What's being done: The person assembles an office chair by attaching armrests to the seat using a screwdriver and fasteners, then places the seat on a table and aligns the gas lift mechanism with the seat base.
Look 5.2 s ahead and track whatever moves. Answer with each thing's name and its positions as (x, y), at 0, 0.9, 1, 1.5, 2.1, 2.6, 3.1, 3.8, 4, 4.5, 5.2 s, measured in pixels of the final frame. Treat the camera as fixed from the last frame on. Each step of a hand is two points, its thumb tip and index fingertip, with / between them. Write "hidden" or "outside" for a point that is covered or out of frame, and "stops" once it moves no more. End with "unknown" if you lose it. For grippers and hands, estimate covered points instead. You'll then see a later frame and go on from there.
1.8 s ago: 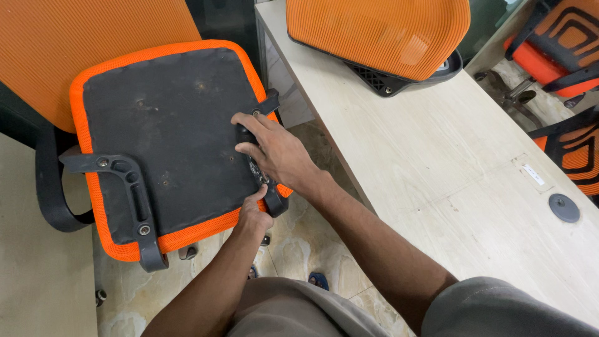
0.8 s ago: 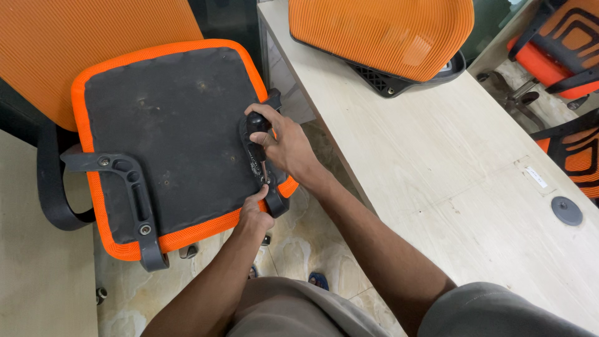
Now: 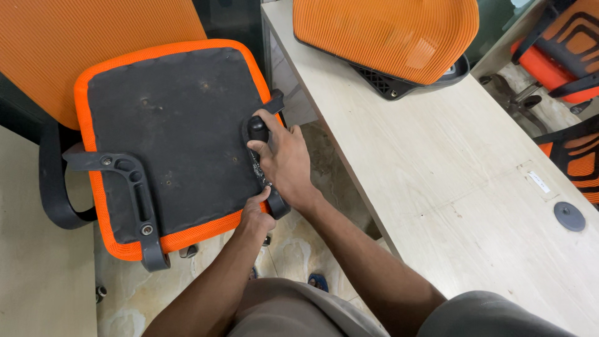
orange-edged chair seat with armrests: (178, 145) (171, 143) stops
black-handled screwdriver: (260, 147) (248, 145) (245, 145) (250, 140) (244, 138) (244, 145) (245, 137) (252, 148) (252, 148) (264, 143) (253, 150)
right hand: (248, 146)/(255, 117) (236, 146)/(236, 119) (234, 145)/(229, 115) (234, 135)/(239, 111) (225, 135)/(235, 116) (228, 134)/(228, 116) (226, 127)/(235, 112) (235, 142)/(239, 122) (241, 138)/(239, 120) (257, 134)/(257, 116) (244, 146)/(241, 128)

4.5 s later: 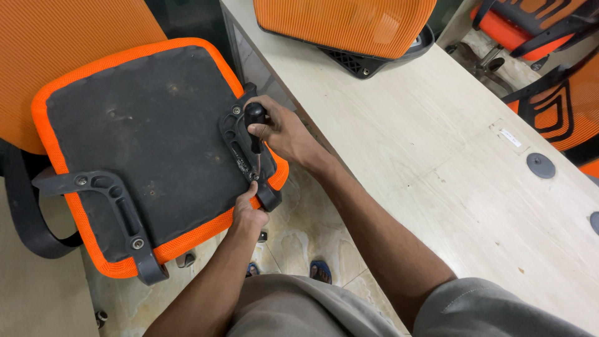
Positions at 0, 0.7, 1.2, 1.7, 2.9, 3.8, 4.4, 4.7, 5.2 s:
black-handled screwdriver: (256, 139) (246, 148) (242, 153) (239, 150) (233, 142) (231, 149) (230, 148) (236, 149) (226, 147)
right hand: (248, 130)/(246, 113) (237, 144)/(231, 126) (232, 155)/(223, 132) (220, 145)/(215, 128) (216, 142)/(223, 120) (215, 148)/(209, 129) (218, 148)/(222, 121) (220, 145)/(215, 122) (223, 152)/(217, 127)

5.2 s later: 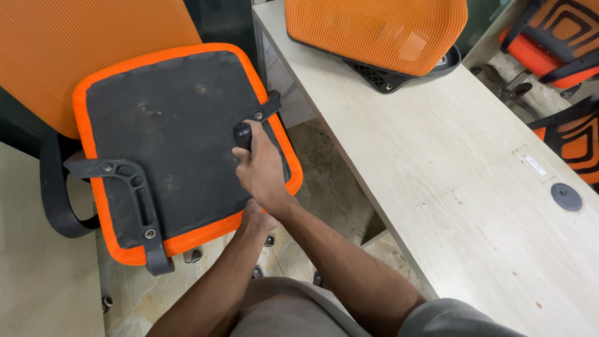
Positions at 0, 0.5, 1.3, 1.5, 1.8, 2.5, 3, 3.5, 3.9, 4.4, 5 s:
orange-edged chair seat with armrests: (177, 150) (175, 146) (163, 136) (160, 137) (164, 135) (172, 130) (177, 117) (173, 120) (174, 132) stops
black-handled screwdriver: (247, 146) (251, 146) (288, 217) (282, 218) (281, 221) (301, 202) (314, 184) (308, 175) (289, 144) (281, 101) (248, 59)
left hand: (265, 182)/(269, 179) (268, 189)/(271, 185) (247, 187)/(266, 187) (249, 189)/(270, 188) (258, 191)/(273, 198) (273, 123)/(265, 118) (288, 151)/(293, 140) (274, 141)/(277, 125) (248, 134)/(226, 112) stops
right hand: (244, 150)/(241, 125) (239, 147)/(249, 124) (269, 189)/(278, 185) (273, 184)/(283, 184) (275, 183)/(287, 186) (283, 165)/(288, 172) (289, 159)/(296, 163) (288, 146)/(292, 151) (262, 123)/(267, 127) (270, 77)/(273, 79) (242, 49)/(246, 40)

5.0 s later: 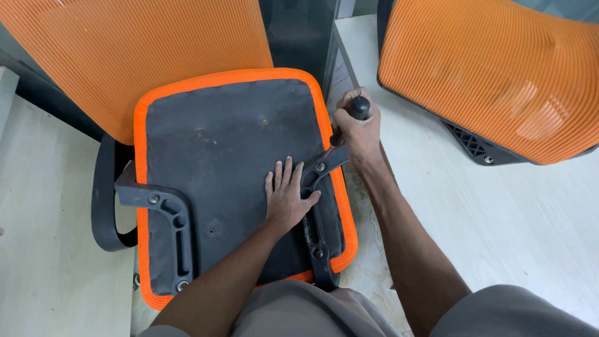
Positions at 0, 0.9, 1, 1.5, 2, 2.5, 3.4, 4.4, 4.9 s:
black-handled screwdriver: (343, 131) (344, 135) (342, 136) (335, 138) (323, 137) (321, 141) (313, 134) (298, 130) (341, 136)
right hand: (338, 117)/(345, 108) (342, 107)/(343, 120) (339, 110)/(341, 124) (327, 118)/(328, 131) (306, 119)/(311, 138) (310, 112)/(312, 136) (293, 103)/(297, 138) (275, 109)/(281, 136) (345, 92)/(339, 122)

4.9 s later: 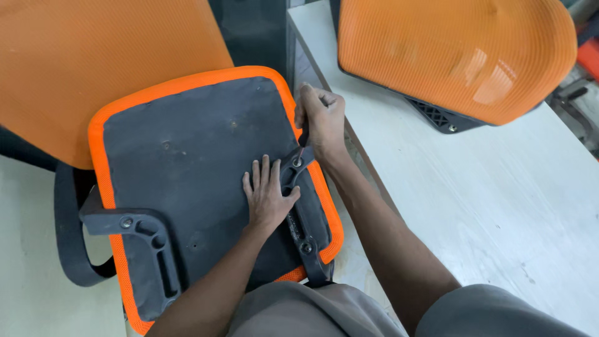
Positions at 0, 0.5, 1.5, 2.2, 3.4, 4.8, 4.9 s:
orange-edged chair seat with armrests: (208, 190) (199, 176) (233, 108) stops
black-handled screwdriver: (307, 129) (353, 155) outside outside outside stops
left hand: (296, 190)/(275, 160) (299, 187)/(284, 160) (444, 291)/(452, 270) outside outside outside outside
right hand: (304, 84)/(303, 116) (387, 135)/(379, 149) outside outside outside outside outside

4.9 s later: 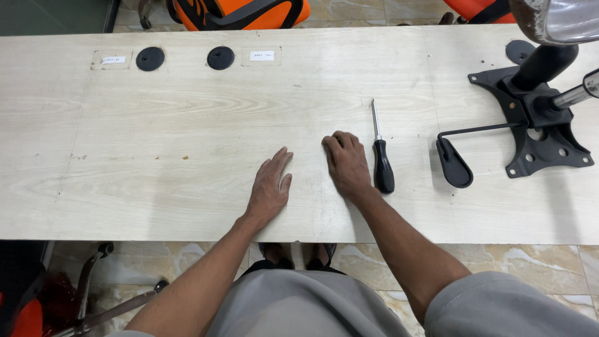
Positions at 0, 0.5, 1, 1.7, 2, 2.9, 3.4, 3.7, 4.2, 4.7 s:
bunch of dark screws and fasteners: hidden (343, 139) (351, 157) hidden hidden hidden hidden hidden hidden hidden
left hand: (292, 176)/(292, 151) (298, 176)/(298, 165) (249, 214)/(251, 206) outside outside outside outside outside outside outside
right hand: (323, 149)/(325, 144) (324, 151)/(325, 135) (260, 225)/(252, 206) outside outside outside outside outside outside (10, 334)/(57, 300)

